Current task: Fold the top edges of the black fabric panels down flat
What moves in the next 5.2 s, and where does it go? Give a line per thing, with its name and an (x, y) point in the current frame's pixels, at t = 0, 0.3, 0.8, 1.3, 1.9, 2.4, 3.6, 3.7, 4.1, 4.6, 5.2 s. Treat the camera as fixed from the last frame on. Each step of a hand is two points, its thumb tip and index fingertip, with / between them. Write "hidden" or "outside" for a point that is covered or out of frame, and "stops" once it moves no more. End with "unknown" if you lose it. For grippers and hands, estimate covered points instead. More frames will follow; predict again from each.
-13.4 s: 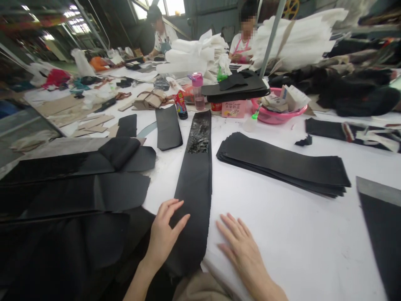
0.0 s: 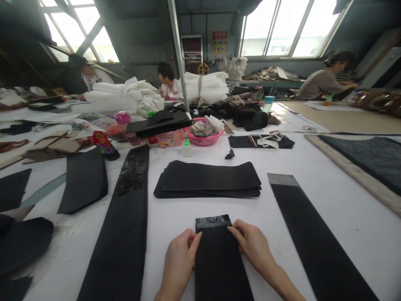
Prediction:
black fabric strip with grey glued end: (219, 263) (219, 260) (218, 256) (219, 255) (218, 253) (219, 256) (219, 257) (220, 257) (219, 259) (220, 260) (222, 267)
left hand: (200, 231)/(197, 249) (200, 229)/(197, 247) (200, 228)/(197, 246) (199, 229)/(195, 247) (200, 230)/(196, 249) (198, 229)/(196, 246) (198, 229)/(196, 247) (198, 229)/(196, 247) (198, 228)/(196, 245) (198, 229)/(196, 246) (196, 231)/(196, 230)
right hand: (230, 226)/(236, 239) (229, 224)/(235, 237) (229, 223)/(235, 237) (229, 222)/(235, 236) (230, 222)/(235, 236) (230, 222)/(235, 235) (230, 222)/(235, 234) (230, 222)/(235, 234) (230, 222)/(235, 234) (230, 221)/(235, 233) (231, 222)/(235, 229)

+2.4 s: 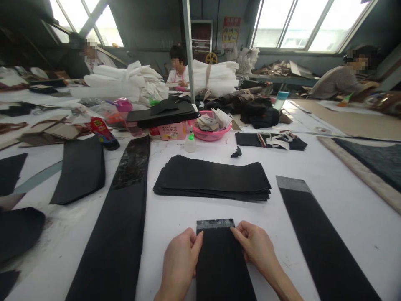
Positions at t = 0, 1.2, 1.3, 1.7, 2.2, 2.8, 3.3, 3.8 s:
black fabric strip with grey glued end: (222, 264) (222, 265) (222, 265) (222, 267) (222, 269) (224, 274) (226, 285) (223, 295)
left hand: (200, 232)/(197, 250) (200, 232)/(197, 252) (200, 232)/(197, 252) (200, 231)/(197, 250) (200, 232)/(197, 250) (198, 234)/(197, 233) (202, 243)/(211, 234) outside
right hand: (234, 227)/(240, 242) (235, 227)/(239, 241) (235, 227)/(240, 241) (234, 227)/(239, 241) (235, 226)/(239, 240) (235, 227)/(240, 236) (257, 218)/(252, 226) (322, 264)/(281, 236)

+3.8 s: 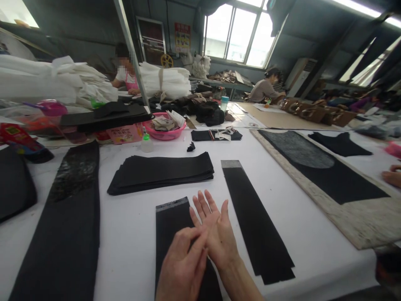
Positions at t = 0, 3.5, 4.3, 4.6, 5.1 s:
black fabric strip with grey glued end: (175, 247) (175, 247) (179, 237) stops
left hand: (199, 246)/(206, 229) outside (159, 210)/(160, 210) (160, 209)/(166, 203) (161, 210)/(166, 208)
right hand: (227, 198)/(208, 191) (196, 224)/(195, 226) (177, 207)/(175, 200) (178, 204)/(175, 202) (175, 204)/(173, 207)

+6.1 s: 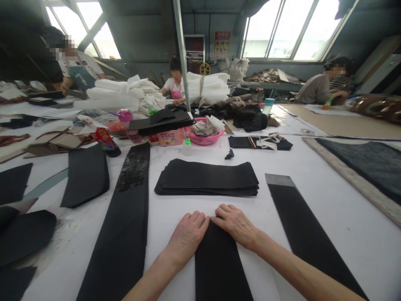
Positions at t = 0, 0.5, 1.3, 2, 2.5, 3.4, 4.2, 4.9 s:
black fabric strip with grey glued end: (218, 261) (218, 261) (219, 261) (221, 266) (219, 266) (222, 279) (223, 286) outside
black curved panel with glued edge: (210, 219) (212, 220) (213, 219) (211, 220) (211, 221) (216, 230) (221, 238) (223, 249)
left hand: (203, 225)/(209, 219) (197, 226)/(205, 219) (184, 232)/(197, 222) (193, 227)/(207, 218) (185, 232)/(200, 221) (213, 227)/(211, 235) (213, 234)/(211, 243) (214, 244)/(208, 254)
right hand: (217, 221)/(212, 221) (222, 220)/(218, 222) (231, 220)/(226, 221) (216, 227)/(211, 219) (227, 228)/(223, 217) (218, 229)/(215, 229) (229, 232)/(227, 235) (226, 252)/(225, 250)

